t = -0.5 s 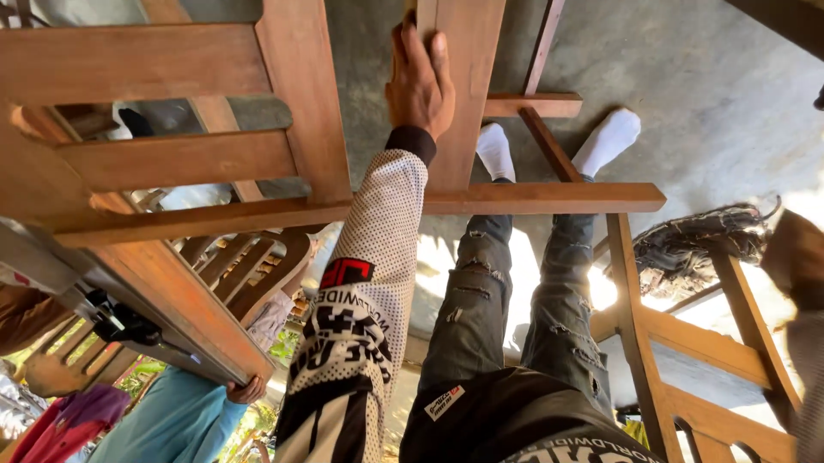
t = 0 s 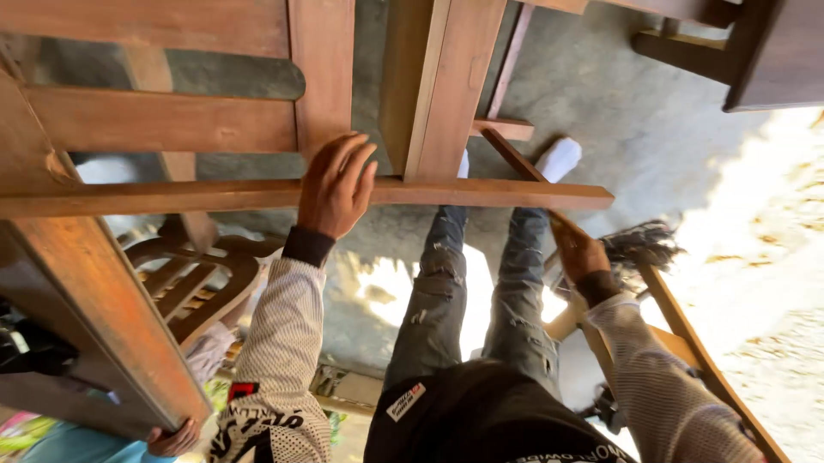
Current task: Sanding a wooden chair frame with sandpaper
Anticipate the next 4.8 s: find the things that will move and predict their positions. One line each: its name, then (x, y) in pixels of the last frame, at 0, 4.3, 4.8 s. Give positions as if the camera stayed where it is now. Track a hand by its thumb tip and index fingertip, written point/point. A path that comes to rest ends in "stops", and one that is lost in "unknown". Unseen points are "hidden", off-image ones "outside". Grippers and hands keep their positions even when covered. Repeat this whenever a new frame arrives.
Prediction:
large slat-backed wooden chair frame: (438, 90) (523, 207) (444, 87)
left hand: (372, 163)/(372, 144) outside outside

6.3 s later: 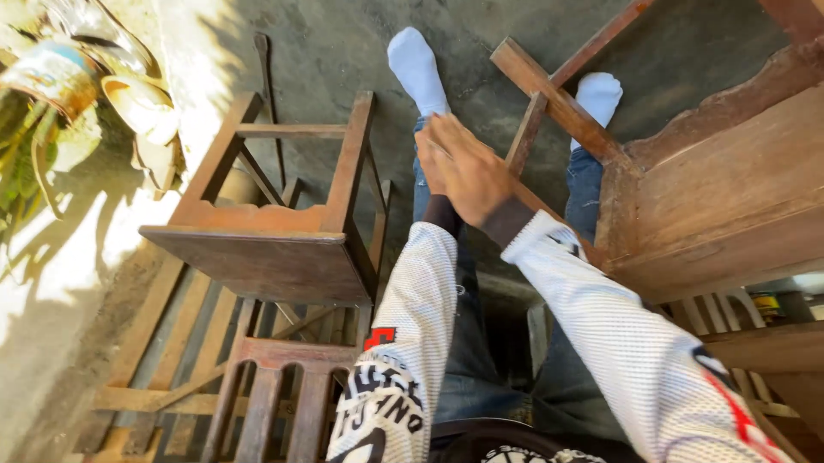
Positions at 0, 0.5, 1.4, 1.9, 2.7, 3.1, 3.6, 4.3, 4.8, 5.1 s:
large slat-backed wooden chair frame: (721, 231) (719, 242) (705, 231) (692, 234) (711, 235) (703, 238) (707, 242) (728, 243) (712, 239) (722, 234)
reddish-brown folded sandpaper: (440, 141) (440, 141) (445, 138) (436, 141) (511, 195) (515, 211) (530, 217) (487, 190) (473, 172) (493, 198)
left hand: (422, 128)/(446, 125) (424, 122)/(443, 133) (424, 119)/(443, 128) (427, 118)/(451, 126) (424, 117)/(439, 127) (421, 121)/(440, 126) (420, 118)/(439, 123) (405, 114)/(452, 126) (404, 118)/(442, 109) (403, 117)/(441, 105)
right hand: (432, 152)/(432, 122) (433, 161)/(433, 124) (437, 146)/(437, 117) (429, 144)/(428, 115) (501, 195)/(498, 170) (512, 224)/(512, 194) (524, 226)/(528, 197) (482, 192)/(485, 162) (468, 182)/(469, 149) (490, 203)/(493, 170)

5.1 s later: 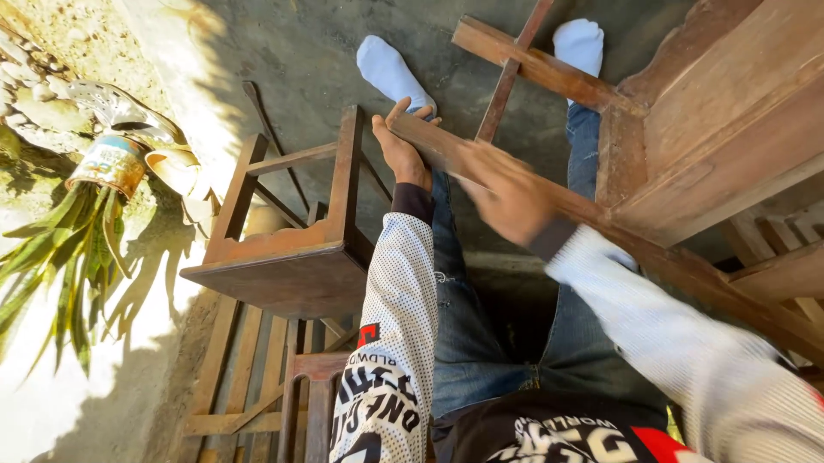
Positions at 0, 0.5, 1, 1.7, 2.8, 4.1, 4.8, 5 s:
large slat-backed wooden chair frame: (721, 154) (753, 153) (748, 172) (747, 167) (741, 158) (732, 170) (727, 177) (728, 176)
reddish-brown folded sandpaper: (466, 174) (499, 192) (477, 185) (657, 278) (616, 265) (615, 263) (593, 251) (648, 278)
left hand: (370, 118)/(406, 97) (368, 122)/(409, 109) (384, 137)/(420, 123) (429, 145)/(456, 143) (461, 144)/(428, 161) (457, 160)/(445, 158) stops
right hand: (463, 179)/(460, 146) (494, 197)/(495, 170) (476, 198)/(479, 169) (674, 295)/(665, 269) (633, 287)/(600, 248) (629, 270)/(619, 232) (603, 261)/(603, 222) (662, 288)/(651, 253)

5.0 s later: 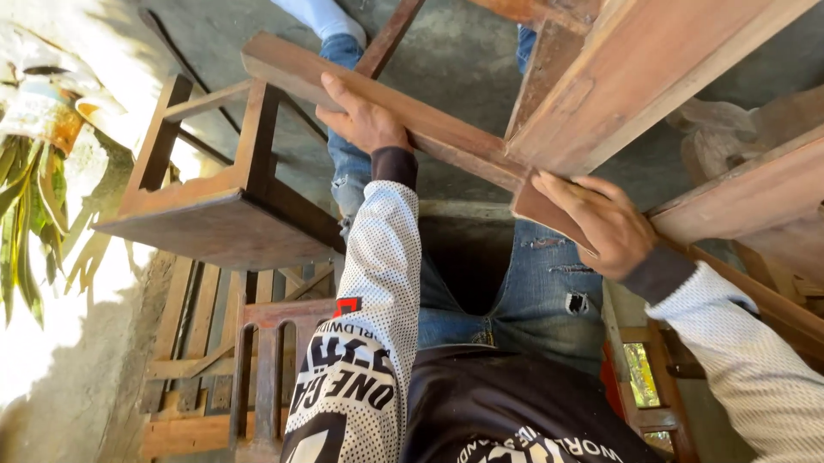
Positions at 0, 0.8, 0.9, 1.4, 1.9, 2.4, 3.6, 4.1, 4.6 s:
large slat-backed wooden chair frame: (637, 77) (633, 82) (640, 82) (622, 82) (591, 91) (560, 85) (682, 32) (679, 49) (682, 36)
reddish-brown folded sandpaper: (548, 210) (528, 202) (473, 175) (436, 154) (439, 164) (401, 136) (420, 108) (458, 145) (401, 140)
left hand: (327, 83)/(338, 85) (326, 80)/(340, 83) (328, 83)/(340, 84) (325, 85)/(341, 84) (296, 83)/(316, 72) (216, 52)/(268, 29) (414, 130)/(415, 91) (333, 62)/(292, 81) (317, 66)/(281, 87)
right hand: (568, 220)/(547, 180) (538, 210)/(518, 184) (493, 180)/(458, 153) (474, 168)/(425, 131) (478, 178)/(424, 137) (417, 143)/(392, 98) (435, 153)/(423, 79) (452, 168)/(474, 111) (404, 166)/(408, 114)

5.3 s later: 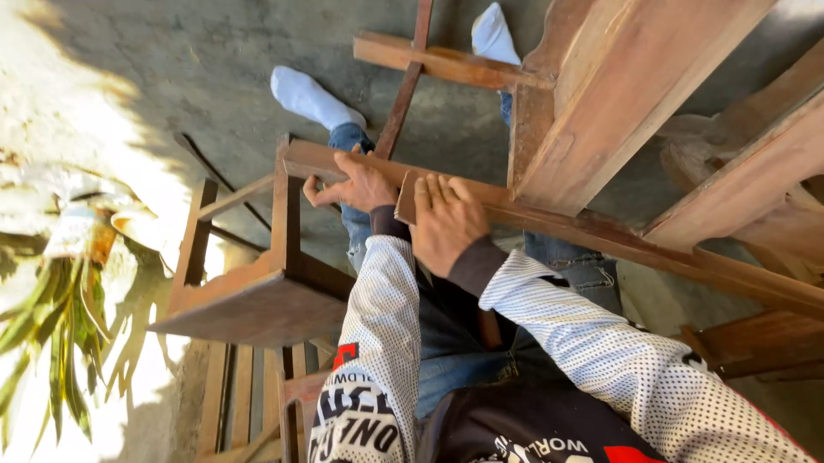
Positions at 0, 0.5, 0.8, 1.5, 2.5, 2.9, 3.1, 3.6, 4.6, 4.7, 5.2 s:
large slat-backed wooden chair frame: (624, 103) (622, 107) (599, 111) (604, 122) (576, 124) (578, 126) (572, 127) (589, 130) (567, 122) (557, 124) (549, 130)
reddish-brown folded sandpaper: (415, 199) (490, 196) (649, 181) (548, 250) (699, 294) (667, 287) (688, 285) (650, 291) (635, 274) (685, 290) (703, 291)
left hand: (338, 152)/(311, 174) (339, 147)/(308, 170) (389, 189)/(351, 187) (524, 244)/(531, 234) (664, 294)/(680, 274) (636, 274)/(641, 273) (661, 277)/(662, 275) (625, 277)/(637, 270) (603, 269)/(629, 247) (656, 281)/(682, 267) (686, 282)/(694, 277)
right hand: (414, 222)/(422, 178) (492, 207)/(489, 192) (645, 200)/(650, 186) (548, 248)/(532, 234) (699, 314)/(693, 279) (672, 281)/(654, 270) (689, 280)/(672, 271) (664, 291)/(653, 275) (663, 281)/(639, 262) (714, 299)/(692, 277) (720, 302)/(703, 279)

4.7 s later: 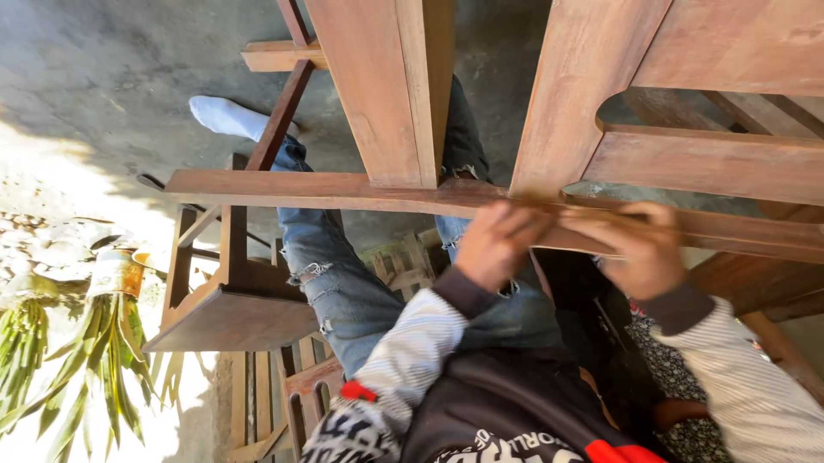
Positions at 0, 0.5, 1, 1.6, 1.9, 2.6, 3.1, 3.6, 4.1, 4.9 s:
large slat-backed wooden chair frame: (386, 87) (389, 95) (387, 96) (389, 81) (390, 87) (373, 80) (389, 85) (393, 90) (400, 88) (403, 98)
reddish-brown folded sandpaper: (566, 235) (588, 233) (605, 239) (533, 243) (525, 229) (587, 237) (536, 229) (525, 231) (539, 230) (404, 215)
left hand: (534, 231)/(555, 211) (554, 227)/(567, 220) (574, 231)/(588, 224) (501, 233)/(530, 225) (493, 213)/(516, 206) (555, 226)/(573, 214) (509, 230)/(521, 200) (499, 220)/(514, 209) (506, 217)/(526, 209) (382, 202)/(393, 197)
right hand: (608, 239)/(567, 220) (623, 240)/(590, 219) (641, 243)/(602, 220) (555, 232)/(532, 225) (551, 221)/(522, 210) (622, 232)/(582, 219) (566, 231)/(539, 209) (562, 226)/(524, 213) (573, 228)/(535, 212) (446, 212)/(406, 197)

